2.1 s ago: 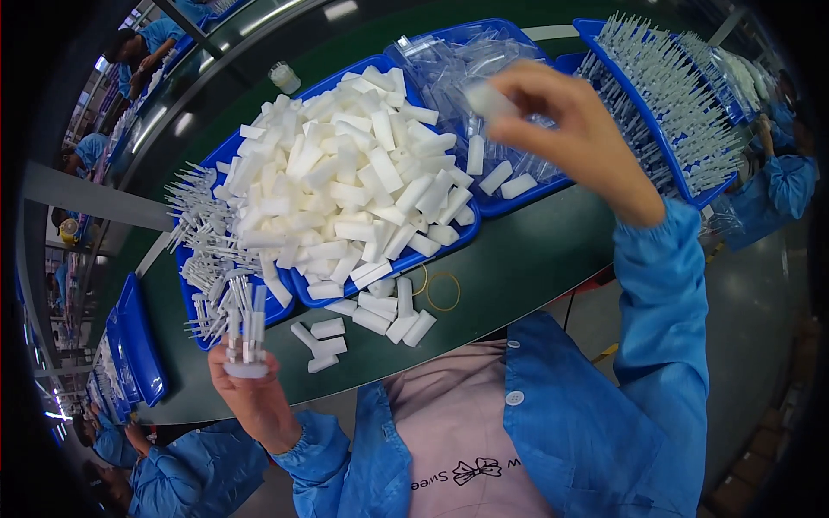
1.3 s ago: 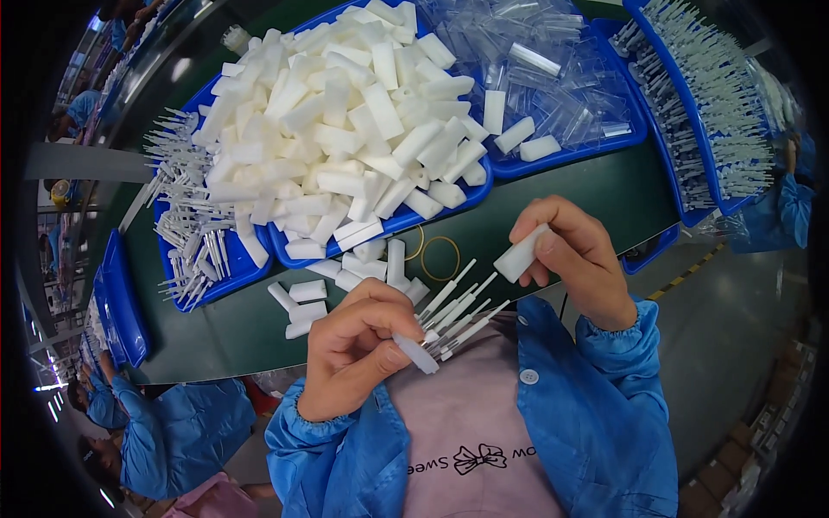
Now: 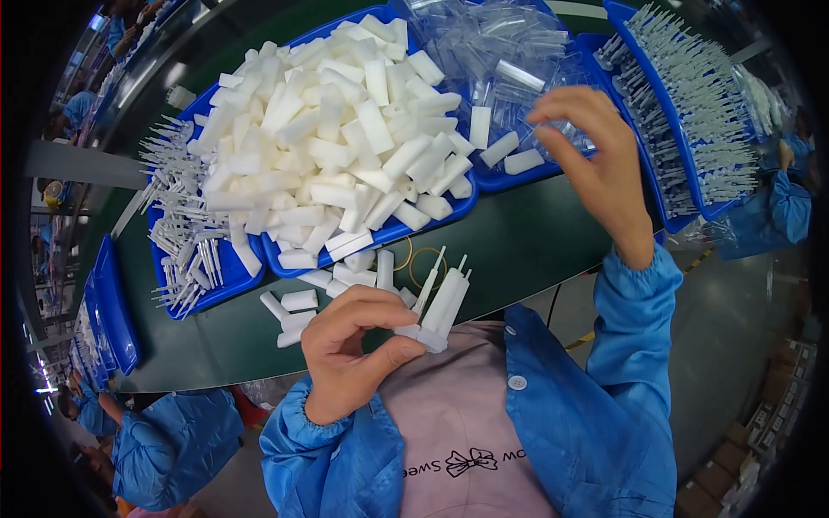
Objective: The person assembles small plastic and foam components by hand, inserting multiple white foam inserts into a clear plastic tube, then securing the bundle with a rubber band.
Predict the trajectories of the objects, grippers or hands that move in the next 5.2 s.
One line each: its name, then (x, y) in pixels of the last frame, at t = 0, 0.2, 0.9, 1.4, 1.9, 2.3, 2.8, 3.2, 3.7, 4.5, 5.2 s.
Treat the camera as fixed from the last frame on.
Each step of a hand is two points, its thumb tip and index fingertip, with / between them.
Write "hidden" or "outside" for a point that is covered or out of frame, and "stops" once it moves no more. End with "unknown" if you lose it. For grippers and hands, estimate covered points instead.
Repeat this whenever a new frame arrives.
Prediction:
gray plastic base with white prongs: (427, 324) (428, 323) (406, 313) (426, 326) (437, 326) (444, 321) (422, 297) (437, 307) (444, 316) (428, 318) (420, 296)
white foam insert: (444, 303) (445, 302) (423, 293) (452, 317) (462, 316) (457, 317) (437, 277) (451, 287) (452, 293) (433, 289) (430, 266)
white foam insert: (479, 127) (479, 127) (494, 128) (495, 213) (472, 261) (460, 326) (442, 283) (462, 292) (466, 303) (445, 297) (443, 277)
white foam insert: (500, 149) (500, 149) (500, 149) (500, 149) (500, 149) (500, 149) (500, 151) (495, 188) (480, 241) (455, 294) (443, 278)
left hand: (423, 351)/(409, 316) (422, 350)/(407, 316) (399, 337)/(386, 307) (413, 350)/(419, 338) (414, 351)/(433, 336) (433, 335)/(415, 297) (410, 320)/(405, 296) (420, 334)/(433, 313) (417, 346)/(442, 326) (427, 331)/(387, 305) (405, 311)/(400, 286)
right hand: (547, 137)/(541, 114) (525, 94)/(507, 77) (494, 138)/(497, 116) (520, 186)/(506, 174) (489, 231)/(477, 226) (471, 306)/(468, 291) (504, 157)/(497, 142) (500, 176)/(494, 144) (486, 210)/(481, 204) (456, 269)/(462, 253) (535, 186)/(525, 154)

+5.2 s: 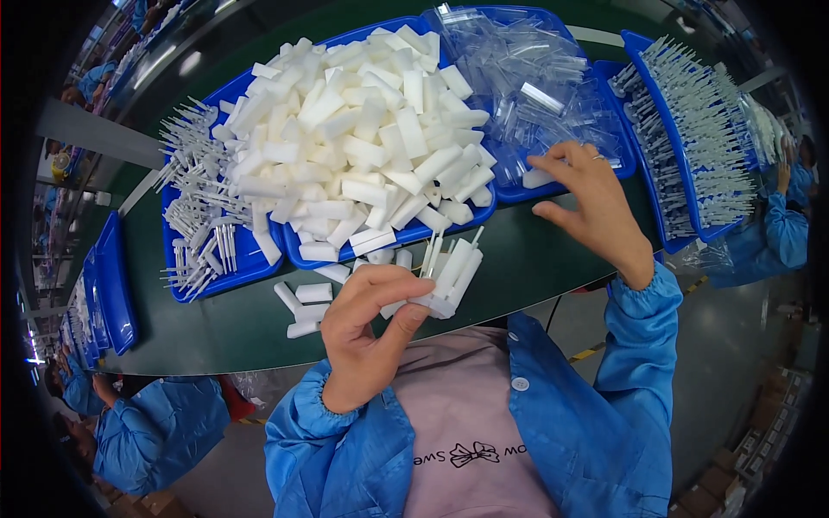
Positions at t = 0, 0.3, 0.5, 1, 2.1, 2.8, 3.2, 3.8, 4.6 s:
gray plastic base with white prongs: (439, 293) (448, 295) (471, 306) (472, 303) (438, 290) (439, 293) (443, 294) (455, 301) (462, 313)
white foam insert: (464, 277) (469, 283) (496, 293) (501, 292) (460, 277) (462, 278) (466, 281) (480, 285) hidden
white foam insert: (536, 177) (553, 176) (534, 201) (508, 256) (443, 267) (446, 268) (450, 271) hidden hidden
white foam insert: hidden hidden hidden hidden (463, 175) (459, 165) (476, 171) (478, 225) (484, 301)
left hand: (423, 307)/(422, 282) (429, 316)/(442, 295) (445, 337)/(471, 311) (447, 339)/(481, 317) (425, 318)/(436, 296) (427, 319)/(437, 300) (430, 322)/(442, 303) (442, 335)/(467, 315) (450, 342)/(474, 335)
right hand: (547, 200)/(540, 170) (547, 193)/(549, 166) (548, 191)/(539, 179) (524, 228)/(516, 233) (475, 196)/(492, 185) (462, 191)/(480, 156) (459, 177)/(477, 152) (473, 187)/(451, 194) (486, 284)/(486, 272)

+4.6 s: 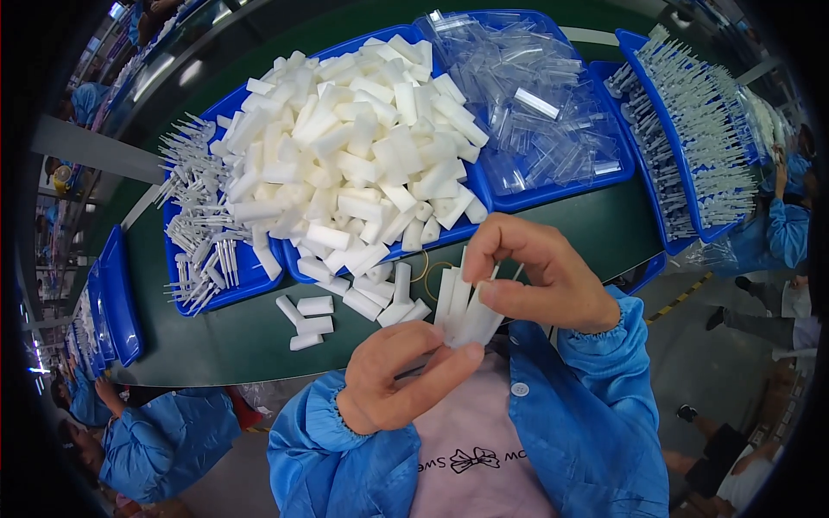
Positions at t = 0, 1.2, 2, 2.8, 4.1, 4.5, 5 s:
gray plastic base with white prongs: (460, 326) (422, 299) (414, 311) (402, 299) (443, 320) (434, 306) (387, 292)
white foam insert: (481, 315) (445, 310) hidden hidden hidden hidden hidden
clear plastic tube: hidden (549, 132) (485, 304) (461, 273) (468, 321) (438, 291) (379, 270)
left hand: (448, 355)/(470, 350) (432, 321)/(412, 251) (448, 342)/(422, 286) (427, 309)/(410, 273) (449, 359)/(423, 310) (448, 343)/(392, 254) (390, 322)/(343, 230)
right hand: (482, 298)/(481, 286) (550, 139)/(549, 117) (500, 326)/(516, 275) (476, 287)/(476, 247) (505, 333)/(506, 300) (475, 299)/(448, 246) (531, 140)/(525, 122)

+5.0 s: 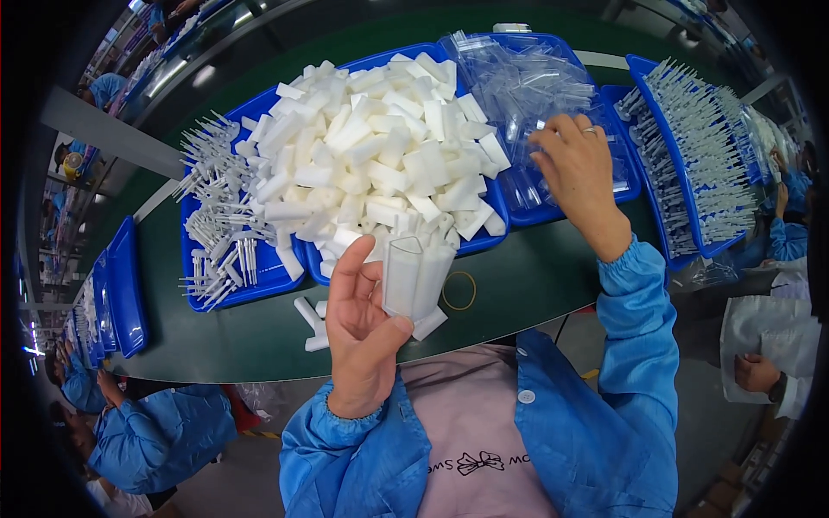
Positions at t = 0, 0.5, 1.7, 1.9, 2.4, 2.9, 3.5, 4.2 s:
gray plastic base with white prongs: (409, 295) (437, 304) (449, 318) (451, 316) (457, 323) (449, 307) (439, 284) (465, 312)
clear plastic tube: (403, 275) (467, 305) hidden hidden hidden hidden hidden hidden
clear plastic tube: hidden (562, 245) (517, 292) (520, 290) (508, 270) (508, 270) (511, 256) (491, 314)
left hand: (412, 323)/(368, 235) (439, 337)/(420, 280) (448, 349)/(441, 301) (446, 349)/(445, 302) (456, 348)/(453, 301) (457, 334)/(424, 271) (435, 316)/(410, 264) (461, 350)/(436, 294)
right hand: (544, 158)/(538, 141) (573, 254)/(576, 203) (518, 275)/(540, 267) (518, 266)/(544, 260) (497, 242)/(523, 244) (498, 256)/(519, 251) (530, 252)/(523, 228) (520, 320)/(529, 296)

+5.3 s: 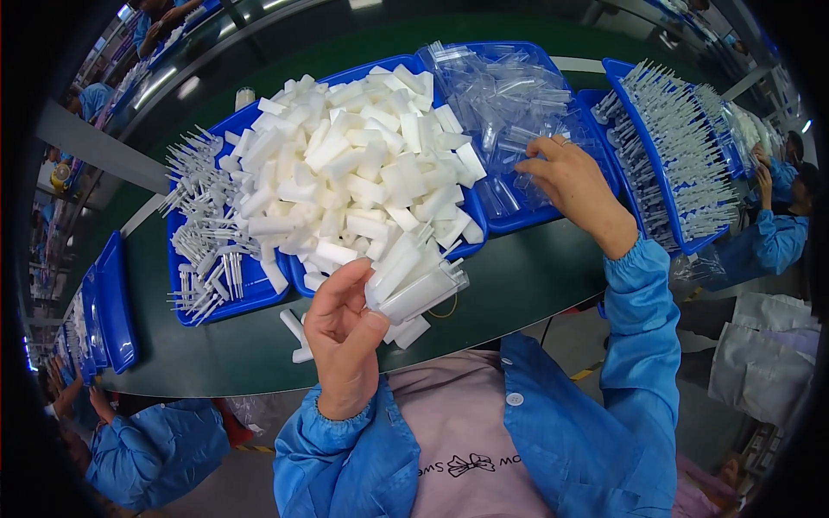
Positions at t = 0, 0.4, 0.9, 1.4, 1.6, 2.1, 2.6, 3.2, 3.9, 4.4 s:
gray plastic base with white prongs: (398, 289) (414, 295) (433, 307) (441, 313) (445, 320) (435, 318) (437, 310) (450, 320) (391, 305) (397, 305)
clear plastic tube: (425, 293) (447, 295) hidden hidden hidden hidden hidden hidden hidden hidden
clear plastic tube: hidden (545, 187) (494, 248) (503, 267) (503, 269) (502, 272) (487, 290) (477, 324) (398, 282) hidden
left hand: (384, 319)/(357, 259) (410, 326)/(380, 264) (430, 344)/(412, 287) (439, 349)/(428, 298) (443, 355)/(438, 305) (439, 354)/(409, 289) (434, 344)/(403, 297) (448, 356)/(428, 319) (392, 335)/(358, 274) (399, 335)/(366, 267)
right hand: (540, 178)/(527, 164) (559, 179)/(553, 152) (512, 257)/(511, 190) (522, 279)/(522, 233) (521, 282)/(521, 236) (509, 290)/(507, 257) (514, 281)/(518, 263) (506, 320)/(515, 302) (512, 186)/(509, 159) (524, 168)/(523, 136)

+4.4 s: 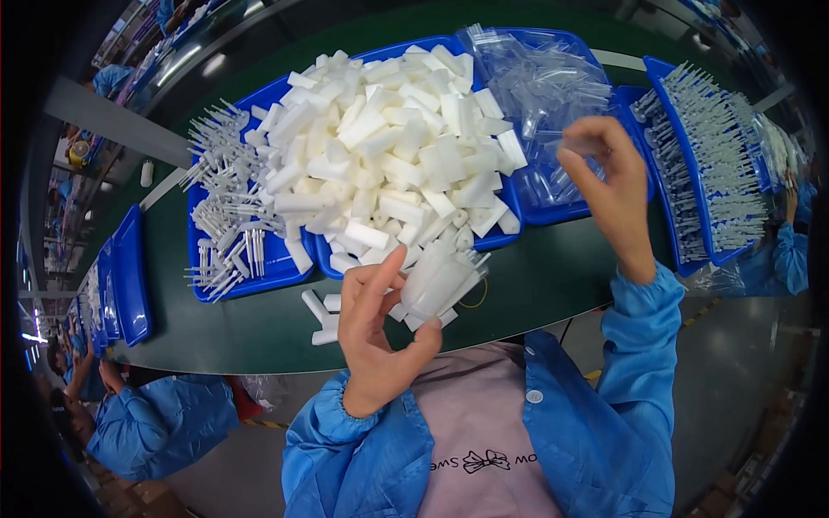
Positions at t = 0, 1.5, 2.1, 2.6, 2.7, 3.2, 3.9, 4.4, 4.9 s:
gray plastic base with white prongs: (427, 293) (448, 298) (438, 286) (434, 297) (439, 298) (468, 318) (416, 290) (423, 290) (453, 306)
clear plastic tube: (578, 146) (508, 249) (511, 273) (519, 272) (518, 278) (494, 320) (452, 299) (457, 293) hidden
clear plastic tube: hidden hidden hidden hidden hidden hidden hidden (578, 167) (538, 255)
left hand: (426, 323)/(399, 250) (460, 326)/(454, 263) (449, 306)/(441, 268) (456, 326)/(414, 259) (447, 338)/(414, 267) (468, 356)/(442, 302) (408, 323)/(386, 262) (409, 310)/(387, 245) (447, 332)/(432, 270)
right hand: (567, 160)/(568, 127) (512, 264)/(507, 220) (504, 289)/(513, 252) (527, 283)/(524, 239) (531, 282)/(533, 246) (519, 336)/(532, 311) (582, 181)/(575, 156) (580, 179)/(582, 146) (574, 261)/(548, 210)

